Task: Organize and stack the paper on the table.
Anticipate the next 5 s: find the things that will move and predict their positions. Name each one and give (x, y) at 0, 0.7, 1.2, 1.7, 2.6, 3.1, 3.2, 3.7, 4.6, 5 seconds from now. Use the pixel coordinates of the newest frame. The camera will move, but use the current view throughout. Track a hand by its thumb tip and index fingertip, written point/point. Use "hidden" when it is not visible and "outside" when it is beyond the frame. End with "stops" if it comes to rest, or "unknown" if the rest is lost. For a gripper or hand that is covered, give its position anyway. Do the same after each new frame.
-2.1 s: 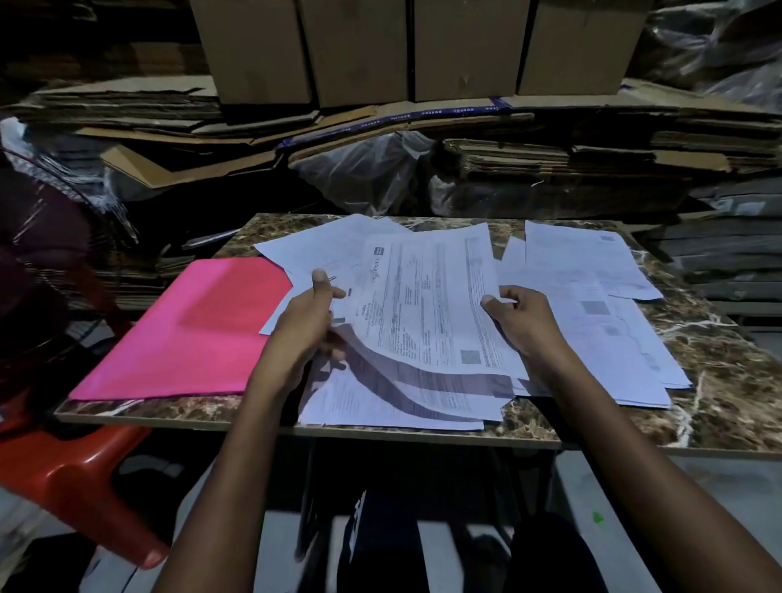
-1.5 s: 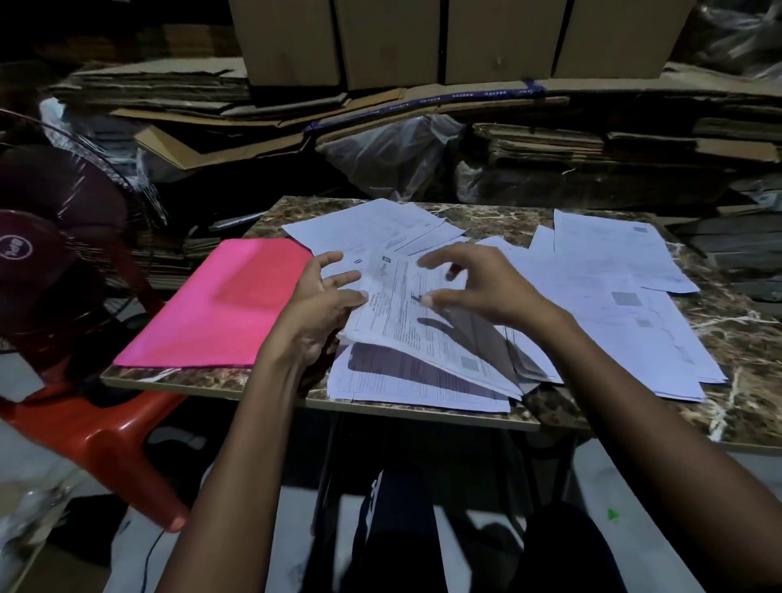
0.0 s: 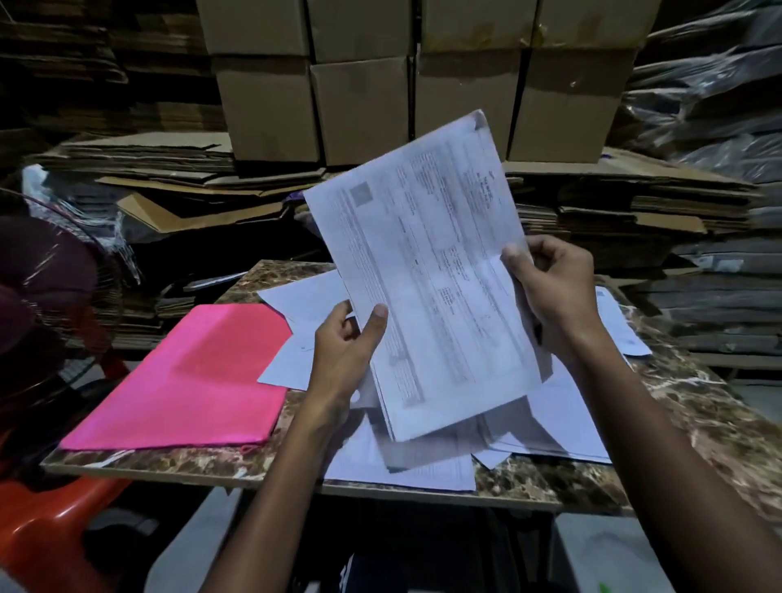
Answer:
printed form sheets with logo and QR code: (425, 275) (553, 342) (552, 383) (544, 386) (564, 389) (564, 389) (564, 389) hidden hidden hidden
printed form with gray code square: (401, 462) (401, 462) (401, 462) (401, 462) (412, 410) (407, 385) (408, 381) (496, 366) (539, 387) (567, 390)
printed invoice with grid and code square: hidden hidden hidden hidden hidden hidden hidden (394, 406) (413, 390) (398, 399)
left hand: (387, 308)/(380, 304) (492, 325)/(482, 310) (492, 355)/(476, 339) (494, 371)/(474, 349) (367, 390)/(329, 336) (336, 358)/(332, 388) (330, 357)/(329, 388) (377, 388)/(340, 365) (351, 377)/(344, 387) (326, 376)/(322, 379)
right hand: (510, 250)/(509, 255) (621, 324)/(634, 315) (599, 356)/(616, 352) (579, 378)/(608, 398) (438, 399)/(462, 385) (462, 365)/(457, 359) (469, 360)/(464, 360) (554, 358)/(563, 346) (592, 380)/(584, 373) (448, 385)/(453, 357)

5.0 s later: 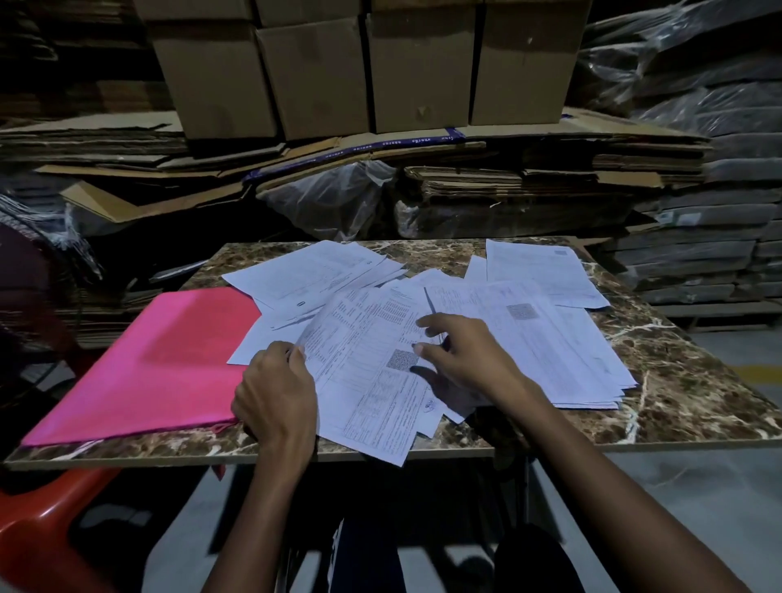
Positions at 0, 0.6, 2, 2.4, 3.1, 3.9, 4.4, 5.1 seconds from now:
printed invoice with grid and code square: (367, 367) (330, 311) (504, 340) (502, 341) (502, 341) hidden hidden hidden
printed invoice with round purple stamp: hidden (419, 408) (396, 352) (382, 339) (402, 294) (506, 326) (499, 344) (531, 337)
left hand: (292, 350)/(289, 353) (236, 346)/(235, 347) (337, 339)/(323, 341) (308, 342)/(296, 343) (321, 325)/(333, 355) (374, 314)/(377, 337) (367, 304)/(338, 284) (361, 309)/(349, 317)
right hand: (413, 348)/(418, 321) (387, 325)/(400, 310) (561, 339)/(552, 328) (541, 327)/(537, 317) (444, 314)/(447, 309) (556, 336)/(575, 321) (554, 338)/(556, 326) (426, 323)/(436, 303)

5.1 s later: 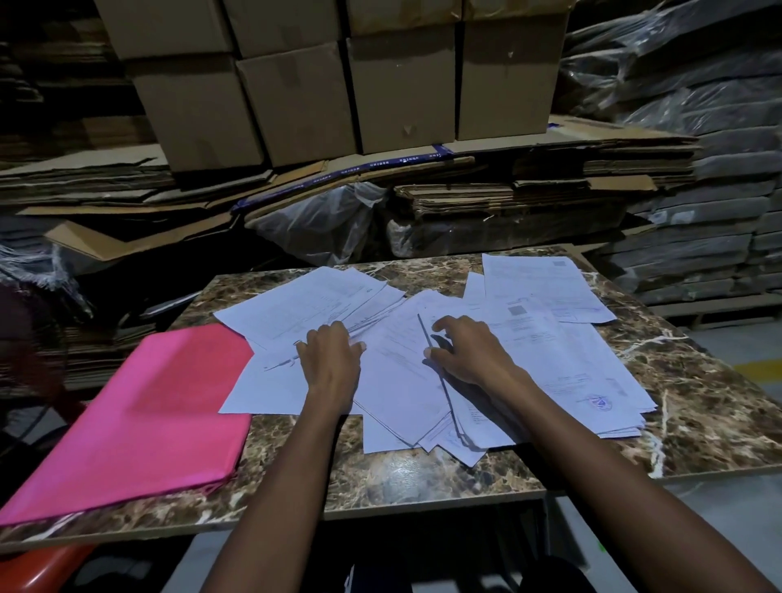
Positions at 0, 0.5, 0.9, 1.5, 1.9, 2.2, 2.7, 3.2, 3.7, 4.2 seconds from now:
half-printed sheet with code square: (401, 367) (378, 348) (323, 314) (370, 301) (455, 314) (511, 367) (504, 372) (519, 362) stops
white sheet with logo and number columns: (291, 306) (291, 306) (291, 306) (291, 306) (291, 306) (291, 306) (291, 306) (291, 306) (296, 303) (329, 298)
left hand: (358, 340)/(345, 349) (309, 321)/(304, 334) (249, 340)/(245, 347) (298, 349)/(296, 359) (394, 365)/(394, 380) (465, 381)/(458, 409) (465, 392)/(444, 382) (383, 371)/(359, 343) (326, 340)/(302, 322) (314, 330)/(320, 329)
right hand: (426, 351)/(436, 328) (433, 348)/(442, 328) (409, 330)/(421, 314) (413, 319)/(410, 312) (501, 329)/(520, 298) (551, 349)/(573, 307) (552, 359)/(561, 363) (464, 378)/(464, 342) (384, 358)/(395, 323) (393, 324)/(406, 309)

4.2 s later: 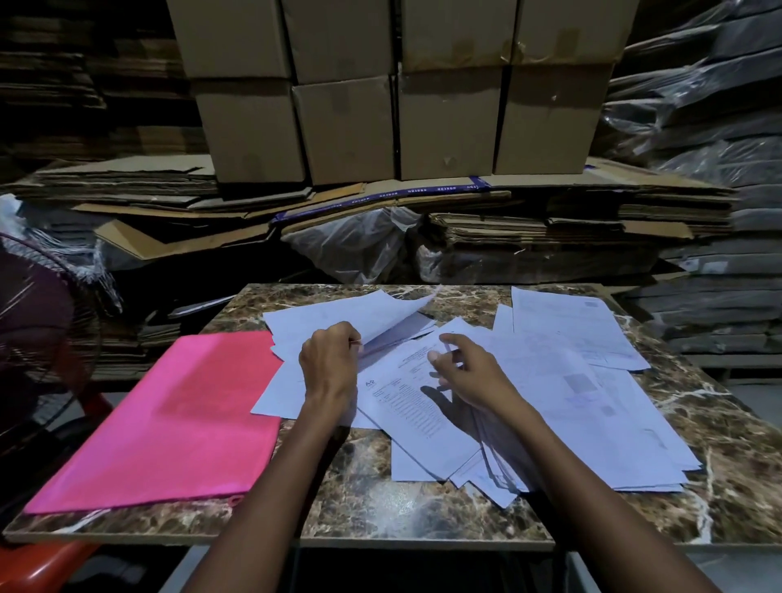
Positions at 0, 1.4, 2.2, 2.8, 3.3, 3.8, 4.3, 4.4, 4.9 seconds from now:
white sheet with logo and number columns: (364, 318) (503, 374) (541, 420) (540, 418) (544, 412) (544, 413) (561, 416) stops
printed invoice with rectangular blue stamp: (574, 325) (574, 325) (574, 325) (574, 325) (574, 325) (574, 325) (574, 325) (585, 325) (606, 299)
left hand: (347, 348)/(353, 348) (403, 424)/(392, 381) (453, 388)/(438, 417) (499, 376)/(455, 351) (519, 393)/(479, 358) (525, 386)/(481, 366) (571, 410)/(532, 393) (567, 409)/(530, 400) (559, 404)/(532, 391)
right hand: (428, 351)/(440, 336) (546, 408)/(537, 405) (551, 422)/(560, 409) (593, 436)/(612, 422) (607, 435)/(649, 466) (621, 414)/(632, 423) (636, 357)/(648, 378) (641, 351)/(654, 365) (669, 335)/(669, 337)

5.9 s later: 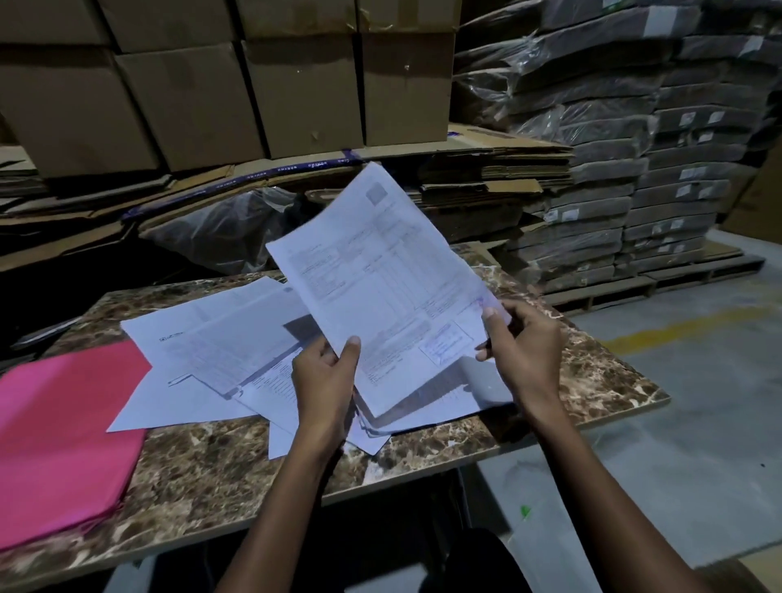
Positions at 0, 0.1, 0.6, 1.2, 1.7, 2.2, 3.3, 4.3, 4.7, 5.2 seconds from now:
printed invoice with rectangular blue stamp: (385, 287) (393, 323) (412, 365) (418, 366) (399, 369) (399, 369) hidden hidden hidden hidden
sheet with dense printed table: (238, 340) (238, 340) (238, 340) (238, 340) (238, 340) (251, 332) (359, 341) (414, 361) (418, 367) (403, 367)
left hand: (356, 340)/(354, 334) (354, 356)/(340, 339) (364, 363)/(353, 369) (370, 369)/(352, 352) (294, 372)/(271, 347) (228, 386)/(245, 389) (294, 353)/(262, 343) (366, 345)/(353, 347) (382, 353)/(362, 366) (355, 360)/(345, 363)
right hand: (492, 311)/(487, 311) (490, 340)/(485, 338) (481, 378)/(489, 367) (496, 386)/(506, 365) (415, 373)/(413, 368) (330, 344)/(336, 358) (418, 342)/(412, 330) (457, 341)/(468, 322) (458, 351)/(471, 336) (425, 344)/(448, 333)

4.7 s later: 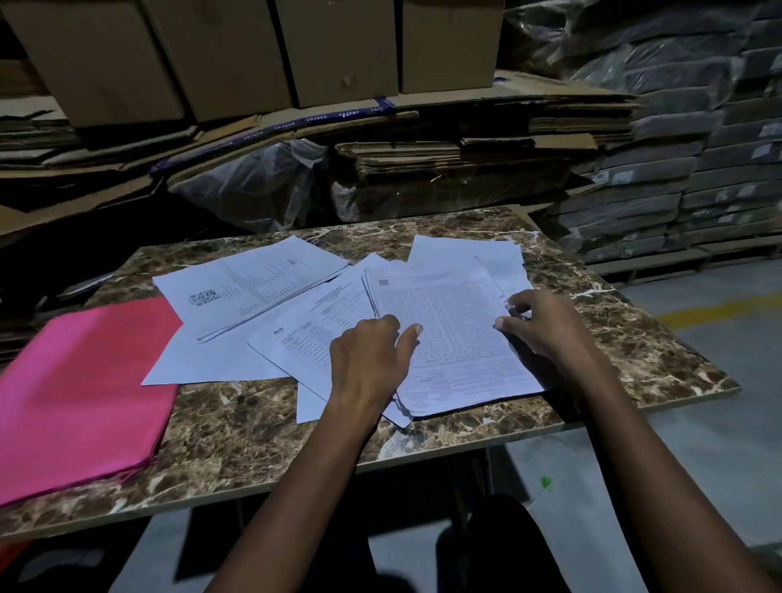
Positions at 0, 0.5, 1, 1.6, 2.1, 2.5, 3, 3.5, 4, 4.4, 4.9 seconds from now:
sheet with dense printed table: (452, 336) (437, 335) (471, 327) (471, 327) (471, 327) (471, 327) (471, 327) hidden hidden hidden hidden
white sheet with bold black QR code: (248, 285) (248, 285) (248, 285) (239, 278) (284, 265) (335, 315) (408, 308) (404, 310) (428, 330) (435, 347) (430, 392)
white sheet with printed text lines: hidden hidden hidden hidden (171, 279) (171, 279) (171, 279) (195, 281) (278, 260) (291, 325) (328, 353)
left hand: (416, 320)/(393, 333) (387, 326)/(376, 329) (280, 302)/(270, 296) (228, 308)/(228, 327) (230, 328)/(246, 316) (277, 388)/(293, 378) (268, 335)/(241, 298) (218, 334)/(221, 335) (259, 315)/(251, 319) (309, 342)/(300, 360) (322, 414)/(327, 401)
right hand: (497, 322)/(512, 306) (462, 313)/(489, 303) (339, 315)/(349, 303) (302, 306)/(319, 291) (359, 216)/(362, 249) (403, 270)/(415, 265) (473, 341)/(475, 338) (443, 346)/(458, 332) (430, 388)/(427, 402) (435, 360)/(434, 390) (460, 282)/(473, 299)

